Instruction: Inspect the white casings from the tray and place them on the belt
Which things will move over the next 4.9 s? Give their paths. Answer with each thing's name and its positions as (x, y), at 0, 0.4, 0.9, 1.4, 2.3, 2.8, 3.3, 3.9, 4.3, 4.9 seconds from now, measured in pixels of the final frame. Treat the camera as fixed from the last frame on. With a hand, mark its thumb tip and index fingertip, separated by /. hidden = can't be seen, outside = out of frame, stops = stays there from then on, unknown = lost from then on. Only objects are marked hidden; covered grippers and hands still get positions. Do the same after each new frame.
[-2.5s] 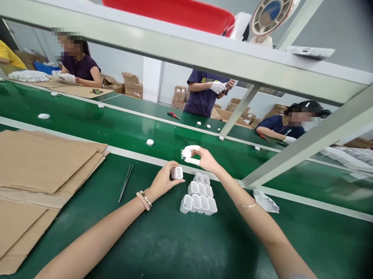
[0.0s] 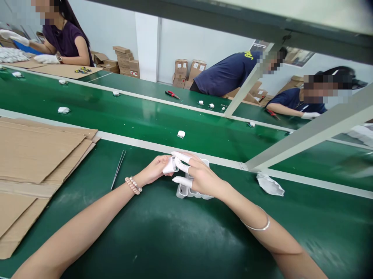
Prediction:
white plastic casing: (170, 166) (200, 133) (251, 146) (357, 174) stops
white plastic casing: (182, 191) (182, 191) (183, 184) (180, 170) (172, 157) (171, 158) (171, 159) stops
small white circuit module: (181, 134) (181, 134) (181, 134) (204, 143) (176, 161) (176, 161) (175, 162) (176, 162) (172, 160) (172, 159)
left hand: (168, 156)/(177, 167) (181, 184)/(181, 168) (184, 195)/(183, 181) (183, 178)/(180, 166) (176, 162)/(176, 152) (177, 163)/(177, 152) (177, 164)/(177, 152) (177, 164)/(178, 153) (177, 162)/(174, 152) (175, 163)/(174, 152)
right hand: (174, 179)/(170, 166) (200, 134)/(199, 135) (209, 138)/(210, 131) (198, 145)/(201, 145) (184, 160)/(179, 149) (184, 163)/(183, 159) (185, 162)/(187, 161) (185, 161)/(185, 162) (180, 160)/(179, 154) (177, 170)/(173, 161)

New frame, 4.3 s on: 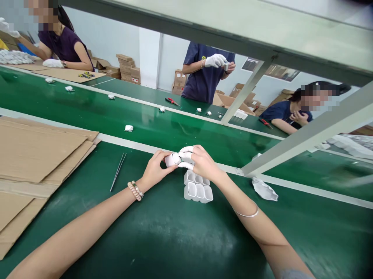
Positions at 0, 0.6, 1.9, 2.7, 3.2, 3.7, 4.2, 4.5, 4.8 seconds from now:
white plastic casing: (170, 160) (171, 161) (172, 158) (184, 162) (210, 146) (227, 153) stops
white plastic casing: (189, 176) (189, 176) (189, 176) (189, 176) (189, 176) (184, 174) (179, 169) (179, 166) (178, 164)
small white circuit module: (129, 128) (129, 128) (129, 128) (129, 128) (129, 128) (129, 128) (189, 145) (191, 146) (195, 149)
left hand: (176, 166)/(174, 156) (175, 167)/(174, 155) (175, 164)/(171, 153) (176, 168)/(172, 157) (182, 182)/(192, 179) (184, 182)/(183, 181) (180, 175)/(182, 165) (180, 172)/(180, 160) (180, 171)/(180, 159)
right hand: (180, 163)/(178, 158) (177, 173)/(173, 164) (175, 169)/(175, 160) (177, 169)/(173, 151) (199, 148)/(200, 139) (191, 148)/(186, 141) (192, 149)/(190, 144) (192, 150)/(193, 149) (194, 151)/(194, 146)

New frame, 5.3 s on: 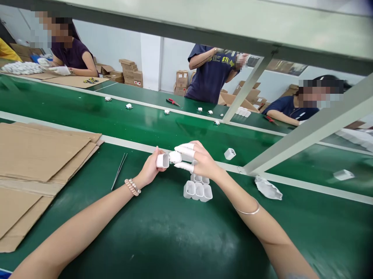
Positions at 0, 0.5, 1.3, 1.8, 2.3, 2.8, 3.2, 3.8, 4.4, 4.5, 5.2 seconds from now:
white plastic casing: (163, 160) (162, 161) (161, 160) (170, 159) (210, 148) (243, 153) stops
small white circuit module: (175, 157) (169, 160) (164, 159) (175, 158) hidden hidden hidden hidden hidden hidden hidden
left hand: (159, 146)/(164, 160) (158, 147)/(165, 160) (157, 146)/(165, 160) (164, 149)/(172, 160) (167, 149)/(171, 157) (169, 152)/(173, 160) stops
right hand: (177, 166)/(174, 150) (173, 167)/(168, 153) (170, 169)/(168, 157) (174, 163)/(174, 159) (207, 150)/(206, 144) (286, 182)/(283, 175) (257, 189)/(259, 179) (259, 189)/(260, 182) (267, 187)/(267, 182) (266, 188)/(267, 181) (271, 188)/(271, 184)

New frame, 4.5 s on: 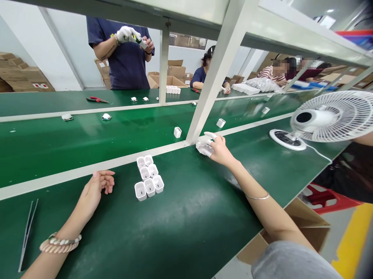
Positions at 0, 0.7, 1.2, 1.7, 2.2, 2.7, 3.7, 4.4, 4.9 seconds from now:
right hand: (202, 149)/(201, 144) (205, 148)/(204, 144) (207, 146)/(206, 144) (212, 147)/(211, 147) (213, 149)/(214, 151) (207, 153)/(214, 156) (220, 152)/(216, 150) (216, 147)/(214, 145) (216, 147)/(214, 147)

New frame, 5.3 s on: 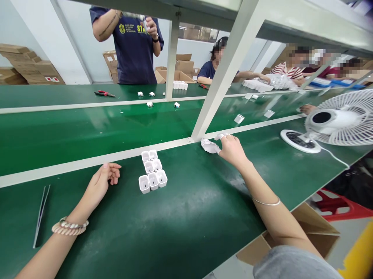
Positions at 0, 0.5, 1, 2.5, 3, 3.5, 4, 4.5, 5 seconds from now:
right hand: (219, 145)/(217, 140) (220, 148)/(215, 146) (215, 147)/(214, 144) (219, 148)/(214, 145) (234, 128)/(223, 132) (215, 149)/(213, 143) (215, 153)/(211, 144) (213, 149)/(212, 141) (213, 148)/(211, 145)

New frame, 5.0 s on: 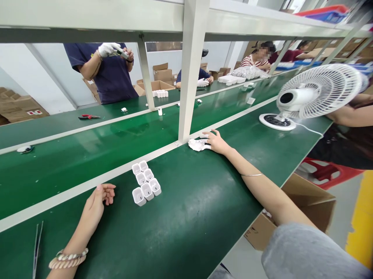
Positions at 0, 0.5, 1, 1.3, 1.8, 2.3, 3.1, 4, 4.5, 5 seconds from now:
right hand: (201, 147)/(199, 144) (201, 146)/(199, 143) (201, 148)/(198, 143) (208, 147)/(200, 146) (212, 144)/(205, 142) (211, 145)/(205, 147) unknown

